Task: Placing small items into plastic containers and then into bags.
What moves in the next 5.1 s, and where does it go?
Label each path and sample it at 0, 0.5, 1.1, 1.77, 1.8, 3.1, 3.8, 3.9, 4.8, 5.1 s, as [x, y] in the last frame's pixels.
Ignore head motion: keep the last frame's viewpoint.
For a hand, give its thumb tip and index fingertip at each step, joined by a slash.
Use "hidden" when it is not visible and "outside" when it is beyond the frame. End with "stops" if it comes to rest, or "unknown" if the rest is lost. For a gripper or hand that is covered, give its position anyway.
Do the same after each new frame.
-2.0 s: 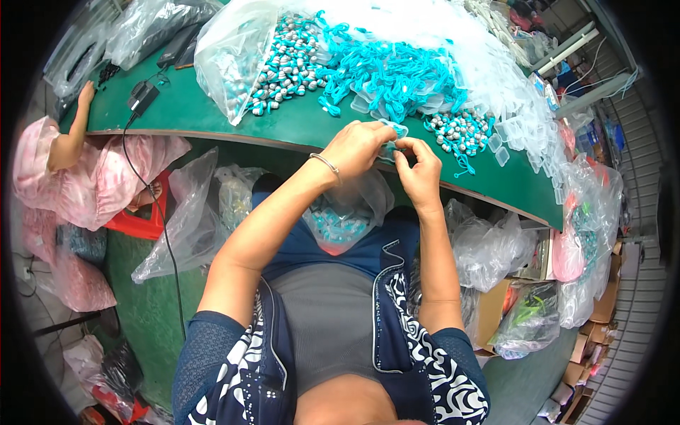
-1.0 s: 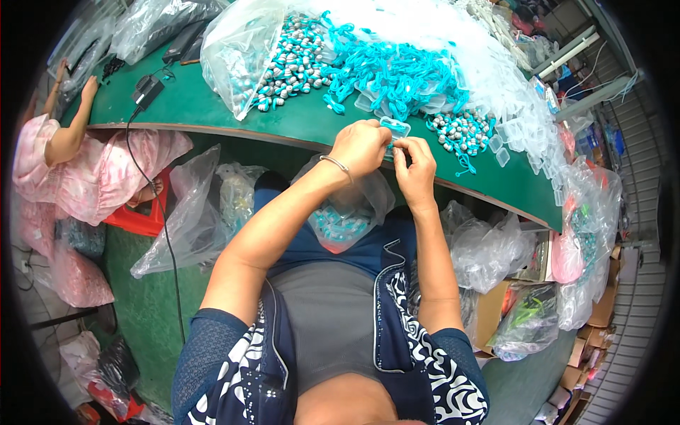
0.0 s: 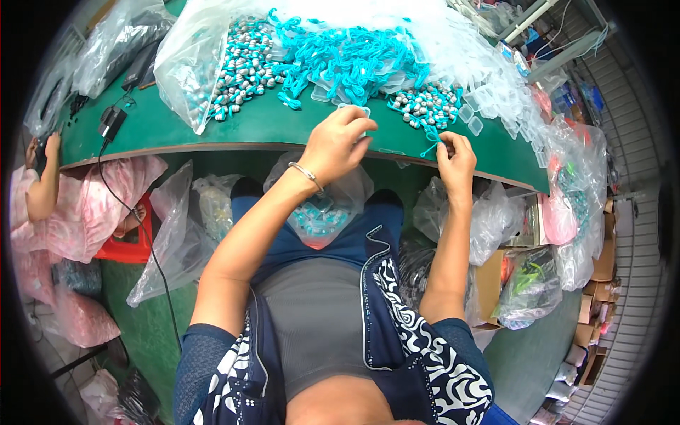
teal cord: [432, 141] [422, 107] [412, 97] [387, 108] [387, 108] [373, 115] [364, 138] [363, 140] [353, 131] [354, 123]
left hand: [367, 140]/[374, 126] [410, 124]/[416, 96] [406, 100]/[410, 92] [378, 116]/[374, 106] [376, 116]/[371, 106] [368, 112]/[373, 108] [358, 140]/[361, 127] [357, 142]/[359, 126] [350, 128]/[352, 126] [349, 117]/[356, 115]
right hand: [440, 144]/[441, 135] [419, 111]/[419, 100] [414, 105]/[416, 90] [401, 115]/[401, 105] [400, 116]/[400, 106] [383, 127]/[371, 113] [372, 134]/[370, 136] [372, 137]/[370, 136] [363, 127]/[362, 127] [362, 119]/[360, 117]

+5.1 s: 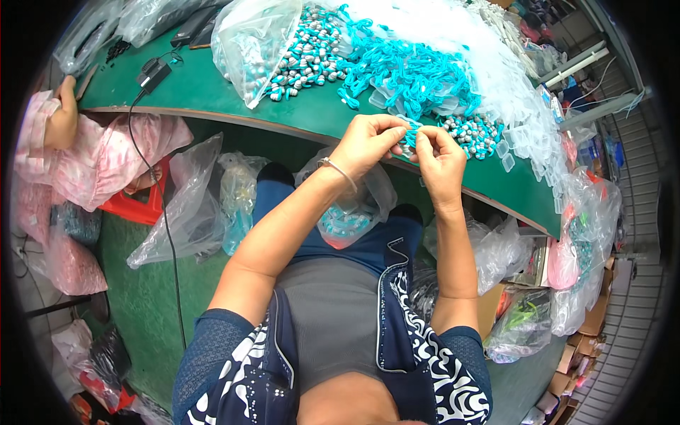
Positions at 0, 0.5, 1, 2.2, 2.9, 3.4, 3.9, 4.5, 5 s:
clear plastic hinged case: [406, 136] [406, 136] [406, 136] [405, 134] [406, 137] [405, 140] [405, 141] [405, 144] [403, 154]
teal cord: [411, 137] [407, 141] [401, 136] [400, 140] [400, 145] hidden hidden [404, 145] [400, 153]
left hand: [405, 130]/[410, 129] [407, 134]/[409, 135] [392, 137]/[400, 127] [396, 150]/[400, 126] [393, 146]/[398, 124] [389, 143]/[394, 133] [389, 144]/[394, 134] [386, 151]/[392, 143] [390, 162]/[396, 143]
right hand: [416, 134]/[413, 132] [413, 144]/[413, 135] [411, 141]/[413, 134] [407, 144]/[410, 131] [404, 145]/[407, 141] [410, 153]/[409, 143] [416, 151]/[417, 145] [414, 155]/[418, 142] [404, 162]/[410, 146]

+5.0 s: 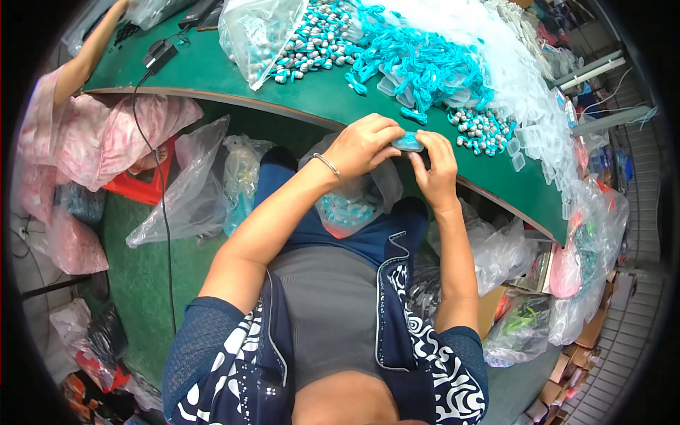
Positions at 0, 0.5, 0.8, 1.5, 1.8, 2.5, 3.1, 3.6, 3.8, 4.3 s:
clear plastic hinged case: [408, 142] [400, 149] [376, 164] hidden hidden hidden hidden hidden hidden hidden
teal cord: [407, 142] [400, 149] [376, 164] hidden hidden hidden hidden hidden hidden hidden
clear plastic hinged case: hidden hidden hidden hidden [406, 92] [396, 72] [373, 124] [376, 122] [379, 126] [384, 127]
left hand: [396, 151]/[403, 132] [391, 152]/[395, 138] [368, 169]/[368, 156] [361, 184]/[365, 178] [374, 111]/[380, 101] [368, 85]/[374, 67] [348, 125]/[364, 110] [365, 139]/[359, 125] [379, 146]/[373, 126] [383, 151]/[371, 116]
right hand: [411, 152]/[418, 136] [400, 158]/[406, 146] [416, 140]/[420, 126] [398, 93]/[395, 87] [412, 97]/[409, 87] [406, 81]/[411, 77] [388, 151]/[388, 144] [414, 126]/[418, 116] [417, 123]/[420, 113] [414, 116]/[413, 107]

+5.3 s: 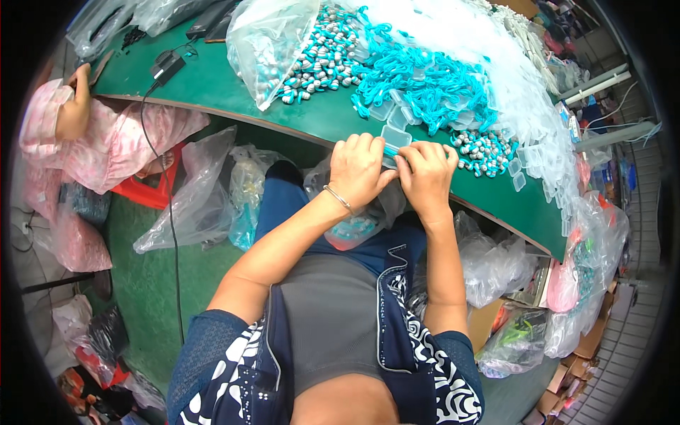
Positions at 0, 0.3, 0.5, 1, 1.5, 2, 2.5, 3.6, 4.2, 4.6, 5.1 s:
clear plastic hinged case: [394, 147] [394, 149] [394, 149] [394, 149] [394, 149] [394, 149] [393, 151] [388, 162] [387, 170] [378, 165] [380, 162]
teal cord: [391, 151] [393, 157] [393, 157] [393, 157] [393, 157] [393, 157] [392, 160] [388, 162] [387, 170] [378, 167] hidden
teal and grey earplug: hidden hidden hidden hidden [354, 117] [386, 160] [386, 159] hidden hidden hidden hidden
teal and grey earplug: hidden hidden hidden [462, 164] [456, 145] [398, 163] [398, 164] hidden hidden hidden hidden
left hand: [391, 174]/[382, 142] [371, 136]/[372, 119] [349, 84]/[354, 79] [348, 108]/[342, 102] [348, 121]/[348, 116] [381, 161]/[384, 154] [381, 172]/[389, 145] [383, 166]/[382, 152] [382, 174]/[382, 161] [376, 174]/[374, 158] [376, 168]/[374, 158]
right hand: [399, 158]/[402, 154] [407, 157]/[411, 152] [419, 160]/[422, 154] [465, 167]/[467, 164] [457, 148]/[461, 144] [400, 165]/[403, 163] [412, 150]/[415, 142] [390, 170]/[394, 156] [387, 177]/[391, 164] [381, 176]/[381, 155] [379, 171]/[381, 157]

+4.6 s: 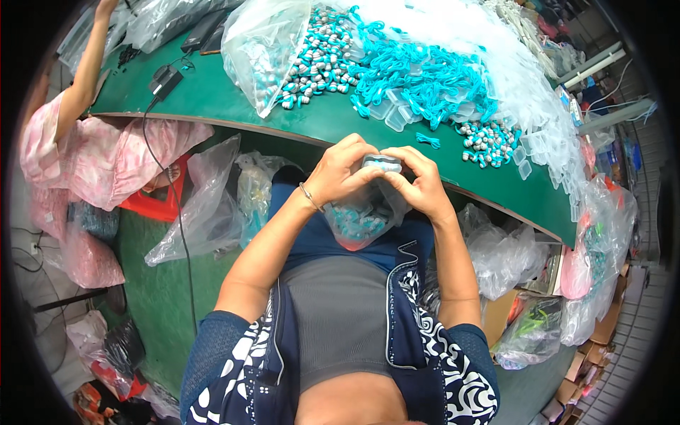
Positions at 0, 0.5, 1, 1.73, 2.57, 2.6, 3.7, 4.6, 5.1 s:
clear plastic hinged case: [381, 164] [383, 160] [386, 169] [371, 190] hidden hidden hidden [389, 210] [414, 153]
teal cord: [381, 165] hidden hidden [371, 190] hidden hidden hidden [389, 199] [409, 148]
teal and grey earplug: hidden hidden hidden hidden hidden hidden hidden [380, 208] [402, 149]
teal and grey earplug: hidden hidden hidden hidden hidden hidden hidden [389, 212] [416, 155]
left hand: [380, 172]/[377, 157] [379, 167]/[377, 157] [383, 173]/[383, 158] [366, 196]/[367, 183] [360, 178]/[366, 174] [362, 176]/[367, 171] [356, 224]/[350, 213] [378, 200]/[380, 193] [401, 157]/[405, 139]
right hand: [385, 174]/[384, 153] [383, 169]/[384, 155] [388, 170]/[390, 159] [416, 152]/[415, 144] [392, 145]/[393, 124] [390, 142]/[392, 121] [373, 220]/[371, 208] [395, 201]/[397, 189] [418, 139]/[419, 126]

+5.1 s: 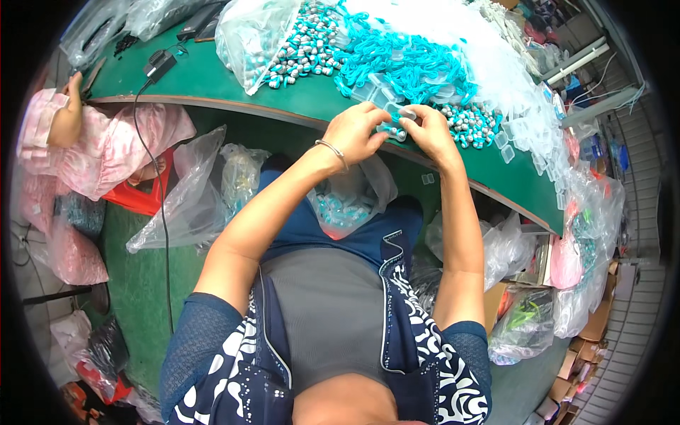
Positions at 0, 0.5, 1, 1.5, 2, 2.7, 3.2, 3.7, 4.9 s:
clear plastic hinged case: [395, 122] [396, 116] [384, 108] stops
teal and grey earplug: [385, 130] [376, 122] [367, 115] [357, 108] [358, 107] [359, 105] [358, 104] [347, 107] [363, 120]
left hand: [384, 135]/[387, 118] [390, 132]/[392, 125] [368, 113]/[370, 109] [399, 139]/[401, 127] [396, 133]/[395, 124] [353, 102]/[353, 97] [353, 108]/[355, 93] [341, 110]/[341, 105] [357, 121]/[360, 108]
right hand: [400, 121]/[402, 110] [412, 129]/[413, 120] [408, 129]/[408, 121] [406, 129]/[407, 123] [403, 129]/[405, 123] [398, 127]/[400, 123] [396, 127]/[397, 120] [365, 105]/[363, 100] [398, 132]/[402, 129]

